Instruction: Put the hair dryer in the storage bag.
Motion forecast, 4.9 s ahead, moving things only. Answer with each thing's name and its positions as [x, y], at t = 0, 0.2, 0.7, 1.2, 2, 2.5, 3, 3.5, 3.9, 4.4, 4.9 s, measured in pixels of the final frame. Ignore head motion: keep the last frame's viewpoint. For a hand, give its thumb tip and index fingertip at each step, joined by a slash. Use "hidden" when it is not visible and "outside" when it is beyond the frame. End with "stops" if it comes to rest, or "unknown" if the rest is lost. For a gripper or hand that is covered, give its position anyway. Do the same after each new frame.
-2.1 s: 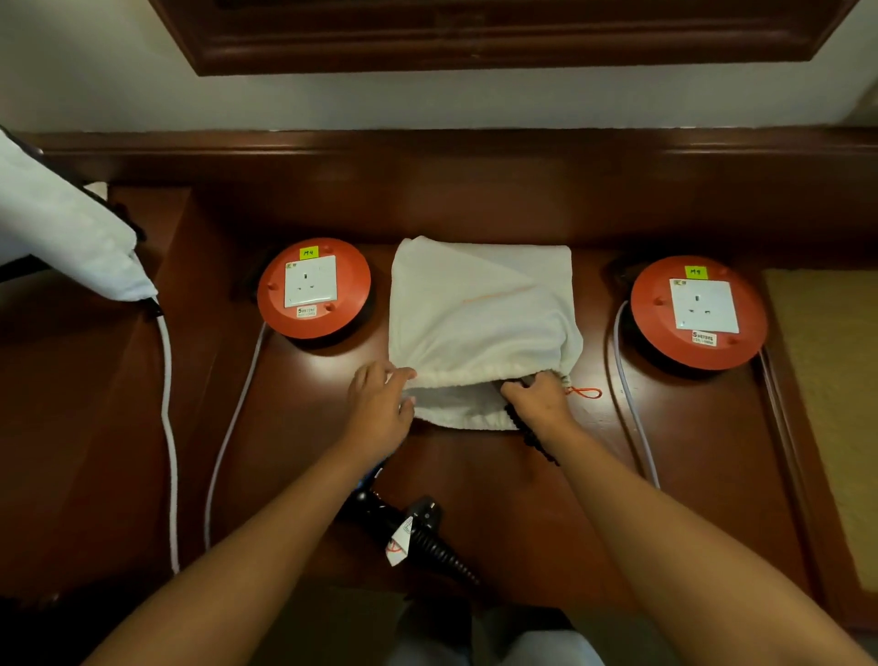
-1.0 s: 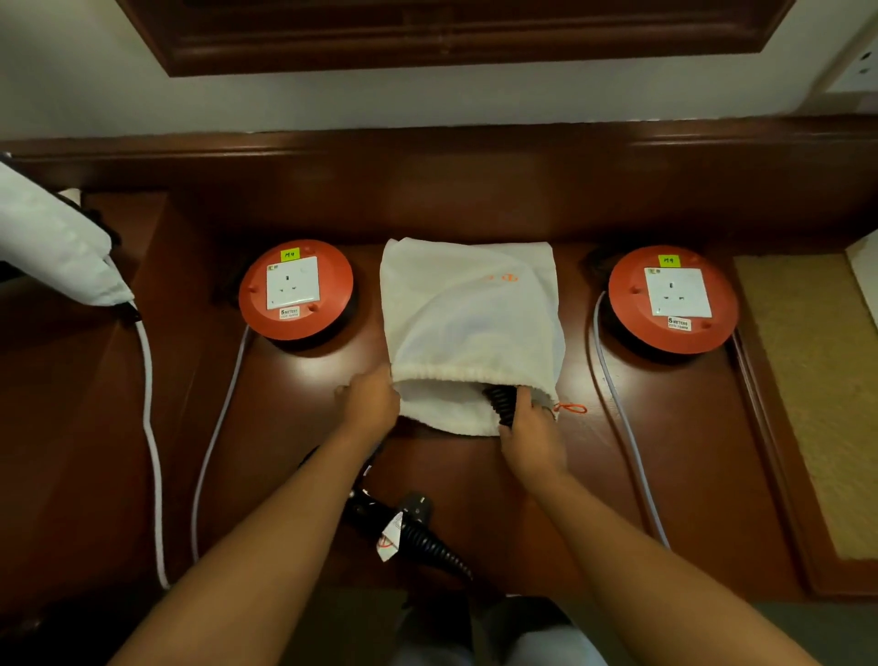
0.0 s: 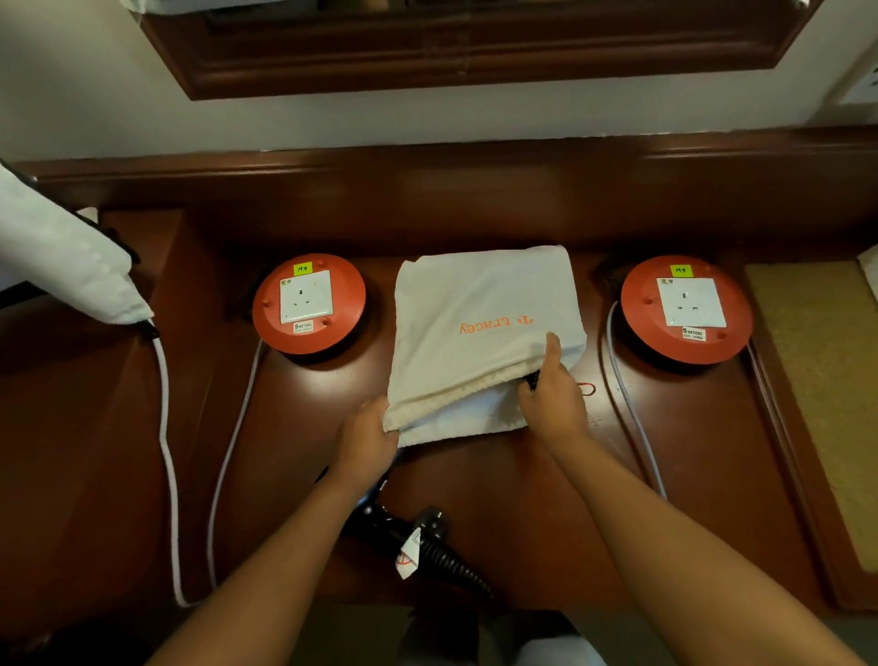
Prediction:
black hair dryer with white tag: [373, 518] [373, 518] [373, 518] [368, 539] [277, 640] outside outside [455, 482] [466, 441] [448, 494] [433, 440]
left hand: [388, 426]/[394, 424] [381, 418]/[386, 419] [376, 420]/[377, 405] [360, 472]/[340, 450] [349, 546]/[317, 492] [341, 590]/[318, 520] [398, 538]/[368, 470] [428, 426]/[420, 405] [406, 438]/[402, 413] [420, 385]/[405, 391] [394, 385]/[400, 364]
right hand: [527, 380]/[551, 337] [526, 382]/[541, 378] [538, 399]/[549, 406] [441, 515]/[458, 484] [385, 604]/[409, 544] [392, 641]/[410, 571] [451, 602]/[470, 534] [515, 493]/[526, 438] [528, 486]/[536, 434] [527, 535]/[526, 475] [493, 464]/[506, 418]

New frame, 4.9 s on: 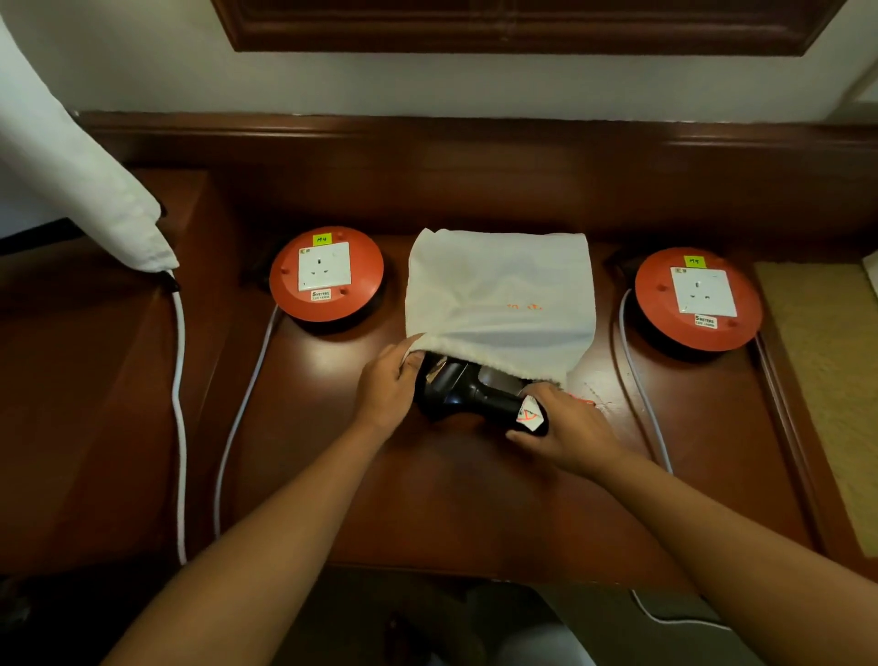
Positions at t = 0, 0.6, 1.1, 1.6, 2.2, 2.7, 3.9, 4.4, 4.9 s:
white drawstring storage bag: [501, 309] [497, 310] [486, 309] [477, 309] [469, 301] [468, 301] [471, 298] [474, 302] [469, 307]
black hair dryer with white tag: [464, 387] [481, 363] [460, 365] [463, 355] [475, 344] [481, 343] [484, 342] [465, 350] hidden
left hand: [413, 350]/[419, 332] [413, 374]/[420, 367] [397, 383]/[408, 392] [396, 405]/[402, 389] [377, 397]/[384, 397] [372, 386]/[389, 398] [477, 360]/[471, 327] [444, 366]/[427, 318] [373, 404]/[372, 407]
right hand: [508, 433]/[521, 390] [463, 366]/[493, 346] [448, 389]/[458, 368] [459, 378]/[465, 356] [472, 364]/[528, 331] [482, 360]/[497, 357] [535, 344]/[523, 343] [569, 382]/[559, 372] [592, 399]/[580, 389]

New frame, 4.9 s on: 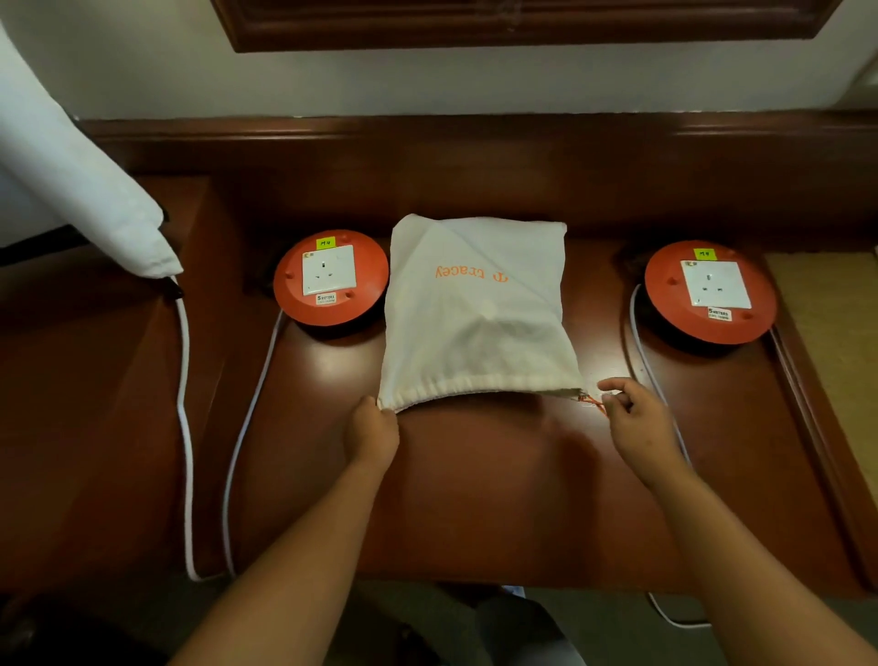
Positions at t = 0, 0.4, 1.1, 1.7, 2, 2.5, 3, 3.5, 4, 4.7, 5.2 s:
white drawstring storage bag: [477, 306] [481, 307] [479, 320] [480, 318] [479, 319] [480, 325] [480, 324] [478, 323] [478, 332] [479, 348] [479, 349]
left hand: [382, 408]/[381, 411] [363, 409]/[367, 422] [358, 438]/[329, 398] [406, 418]/[404, 426] [401, 414]/[393, 433] [342, 416]/[340, 423] [426, 408]/[412, 383] [450, 411]/[444, 424] [426, 403]/[420, 408] [388, 432]/[382, 443] [442, 445]/[463, 459]
right hand: [607, 396]/[595, 385] [637, 414]/[624, 418] [622, 434]/[618, 412] [555, 408]/[558, 421] [564, 406]/[570, 418] [623, 421]/[618, 429] [544, 403]/[539, 392] [501, 406]/[508, 418] [520, 415]/[531, 428] [548, 436]/[551, 455] [521, 435]/[495, 452]

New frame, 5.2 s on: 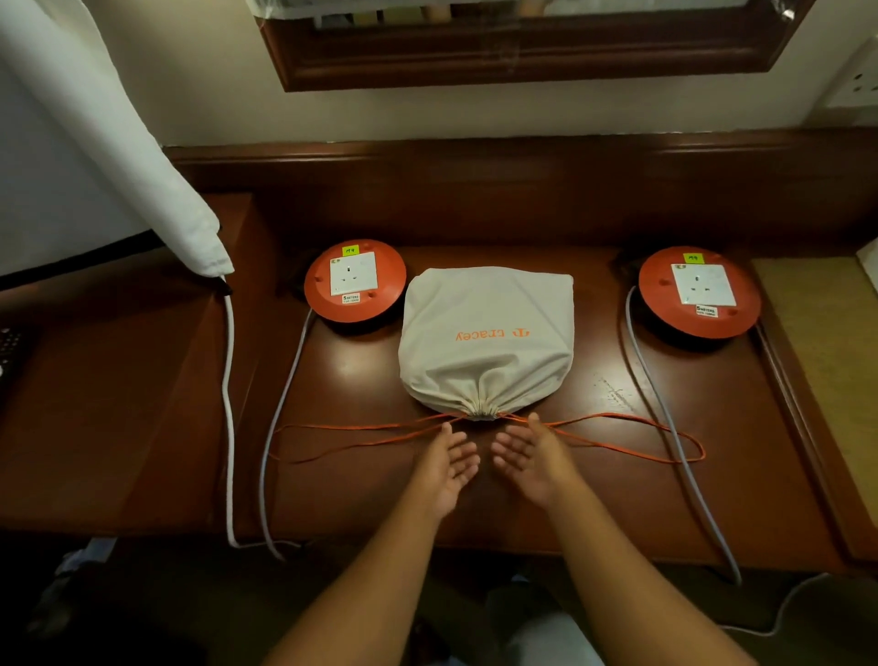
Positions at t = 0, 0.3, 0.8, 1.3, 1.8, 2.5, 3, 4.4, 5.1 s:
white drawstring storage bag: [487, 339] [488, 337] [486, 343] [476, 379] [489, 325] [487, 330] [486, 331] [495, 278] [488, 271]
left hand: [454, 424]/[473, 437] [446, 394]/[450, 397] [386, 399]/[396, 400] [414, 339]/[434, 355] [467, 220]/[477, 225] [431, 238]/[428, 248] [424, 334]/[417, 341] [441, 278]/[420, 269] [445, 269]/[426, 258]
right hand: [525, 415]/[501, 431] [511, 394]/[503, 405] [586, 425]/[591, 424] [597, 340]/[570, 350] [517, 192]/[505, 198] [545, 227]/[555, 231] [547, 316]/[556, 317] [557, 270]/[579, 240] [550, 270]/[550, 253]

